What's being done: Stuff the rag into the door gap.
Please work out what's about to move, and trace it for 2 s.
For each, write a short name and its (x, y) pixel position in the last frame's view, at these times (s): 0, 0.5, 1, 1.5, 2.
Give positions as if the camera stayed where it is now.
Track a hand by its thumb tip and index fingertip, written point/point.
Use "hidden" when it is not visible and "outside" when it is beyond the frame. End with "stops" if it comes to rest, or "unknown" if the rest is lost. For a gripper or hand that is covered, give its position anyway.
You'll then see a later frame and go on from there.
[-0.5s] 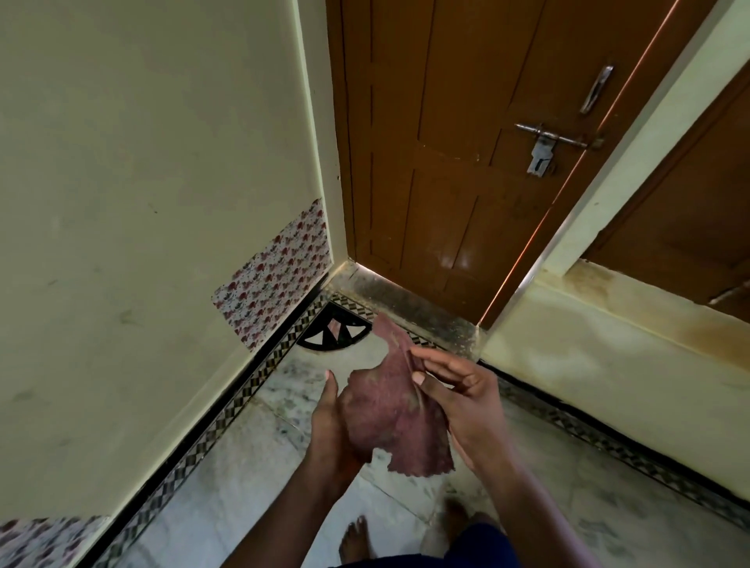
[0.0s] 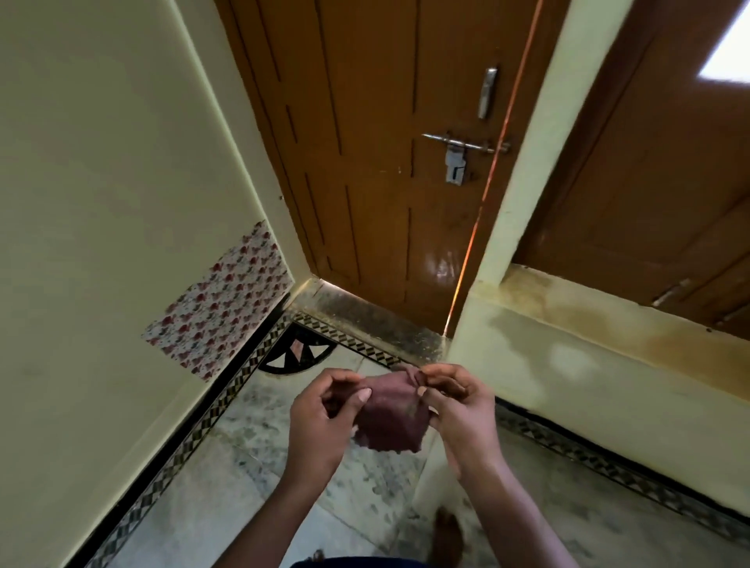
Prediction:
maroon cloth rag: (390, 410) (515, 339) (563, 276) (561, 291) (535, 273)
left hand: (364, 392)/(358, 382) (500, 333)/(505, 310) (550, 263)/(540, 262) (548, 290)/(542, 266) (523, 297)/(524, 275)
right hand: (421, 392)/(420, 377) (531, 355)/(535, 327) (577, 279)/(583, 277) (574, 291)/(579, 288) (549, 281)/(550, 272)

